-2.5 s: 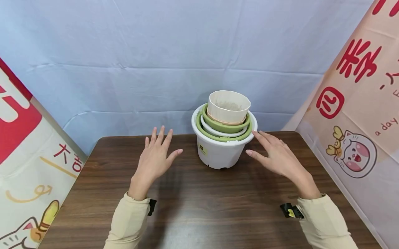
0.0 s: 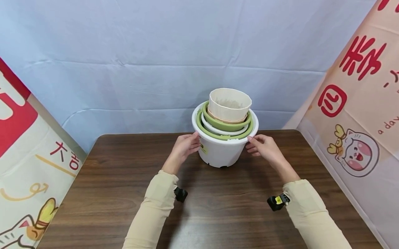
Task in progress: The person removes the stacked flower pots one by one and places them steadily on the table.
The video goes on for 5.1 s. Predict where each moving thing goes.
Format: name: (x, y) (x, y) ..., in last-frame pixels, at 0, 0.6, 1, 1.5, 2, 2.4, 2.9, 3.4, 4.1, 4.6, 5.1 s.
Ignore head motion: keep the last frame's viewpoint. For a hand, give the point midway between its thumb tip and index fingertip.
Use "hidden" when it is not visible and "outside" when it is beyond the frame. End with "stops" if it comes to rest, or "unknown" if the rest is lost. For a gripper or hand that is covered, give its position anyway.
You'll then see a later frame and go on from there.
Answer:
right hand: (253, 139) (253, 138) (252, 138) (253, 139) (256, 139) (261, 131) (261, 121) (257, 111) (251, 106) stops

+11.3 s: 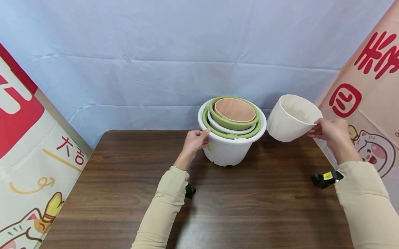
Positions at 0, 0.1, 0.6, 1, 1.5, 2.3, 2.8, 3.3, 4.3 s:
cream ribbed flower pot: (293, 118) (292, 122) (286, 132) (280, 137) (274, 139) (272, 138) stops
right hand: (317, 122) (316, 126) (308, 138) (300, 143) (293, 145) (287, 144) (287, 141) (291, 135) (283, 121)

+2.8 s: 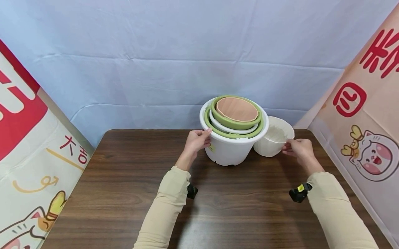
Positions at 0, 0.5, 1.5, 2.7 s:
right hand: (290, 141) (293, 135) (286, 121) (272, 111)

